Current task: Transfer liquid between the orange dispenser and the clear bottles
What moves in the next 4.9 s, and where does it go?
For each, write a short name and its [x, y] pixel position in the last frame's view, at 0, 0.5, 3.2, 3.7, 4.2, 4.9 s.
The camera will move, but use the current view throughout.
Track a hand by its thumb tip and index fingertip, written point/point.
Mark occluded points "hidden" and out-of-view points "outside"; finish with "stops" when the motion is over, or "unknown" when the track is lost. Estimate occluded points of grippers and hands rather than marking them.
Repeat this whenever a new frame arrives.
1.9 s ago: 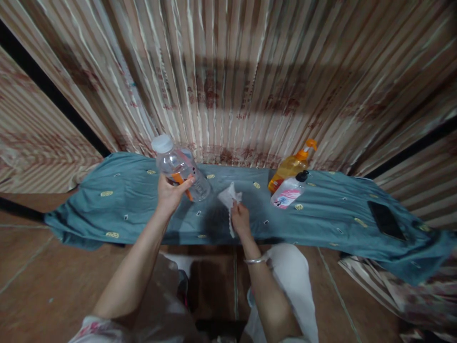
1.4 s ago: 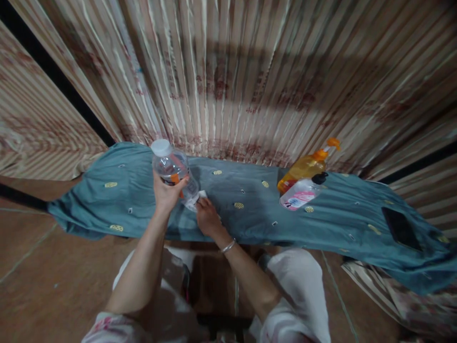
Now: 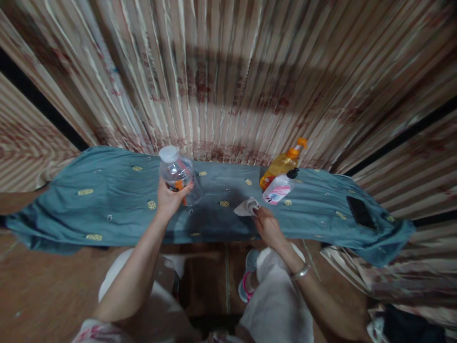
clear plastic bottle with orange label: [179, 176] [174, 173] [188, 183] stops
white wiping cloth: [246, 208] [207, 209] [226, 211] stops
black smartphone: [361, 212] [361, 212] [358, 209] [358, 208] [351, 253] [235, 272]
left hand: [193, 184]/[175, 173] [189, 182]/[170, 169] [238, 274]/[237, 264] unknown
right hand: [255, 217]/[247, 208] [220, 210]/[213, 207] [353, 214]/[368, 219] [350, 209]/[369, 219] [352, 263]/[347, 259] [230, 309]/[246, 264]

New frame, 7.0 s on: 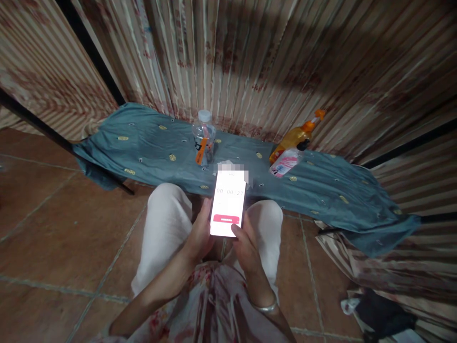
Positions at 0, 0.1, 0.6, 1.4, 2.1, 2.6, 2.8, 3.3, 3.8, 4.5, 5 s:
left hand: [212, 194]/[229, 194] [212, 194]/[229, 195] [211, 195]/[228, 193] [212, 194]/[231, 196] [213, 194]/[230, 196] [214, 195]/[231, 199] [214, 195]/[232, 198] [215, 197]/[232, 202] [215, 197]/[233, 204] [215, 197]/[233, 202] [210, 193]/[229, 197]

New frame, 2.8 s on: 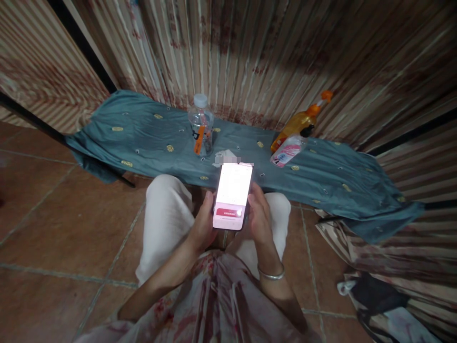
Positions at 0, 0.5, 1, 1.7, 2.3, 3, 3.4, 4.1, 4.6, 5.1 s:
right hand: [247, 196]/[242, 182] [253, 180]/[244, 172] [250, 181]/[241, 175] [246, 179]/[239, 178] [243, 198]/[238, 189] [237, 201]/[233, 195] [237, 201]/[233, 195] [244, 201]/[238, 194] [240, 207]/[234, 197] [239, 208]/[235, 198]

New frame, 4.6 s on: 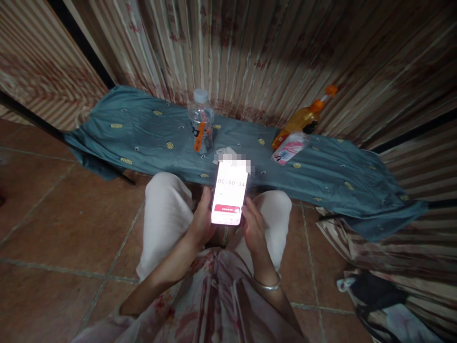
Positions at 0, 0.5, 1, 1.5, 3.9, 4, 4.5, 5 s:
black smartphone: [230, 192] [229, 192] [229, 192] [228, 192] [226, 191] [228, 191] [232, 186] [231, 178]
left hand: [210, 181]/[230, 185] [210, 182]/[230, 185] [210, 181]/[230, 185] [211, 182]/[230, 186] [208, 182]/[234, 200] [209, 181]/[235, 200] [214, 177]/[234, 202] [218, 170]/[236, 187]
right hand: [240, 205]/[234, 195] [240, 206]/[235, 196] [238, 209]/[237, 196] [234, 208]/[233, 193] [228, 215]/[224, 211] [230, 216]/[226, 210] [234, 209]/[228, 205] [234, 195]/[229, 199]

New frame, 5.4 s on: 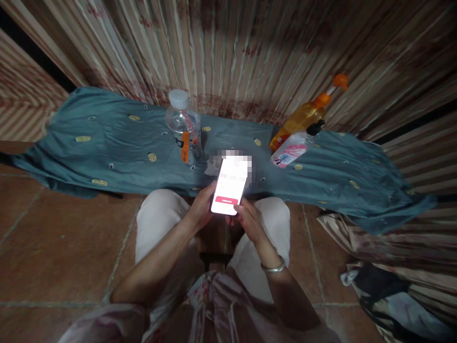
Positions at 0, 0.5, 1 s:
left hand: [220, 178]/[232, 189] [221, 179]/[233, 183] [214, 177]/[232, 179]

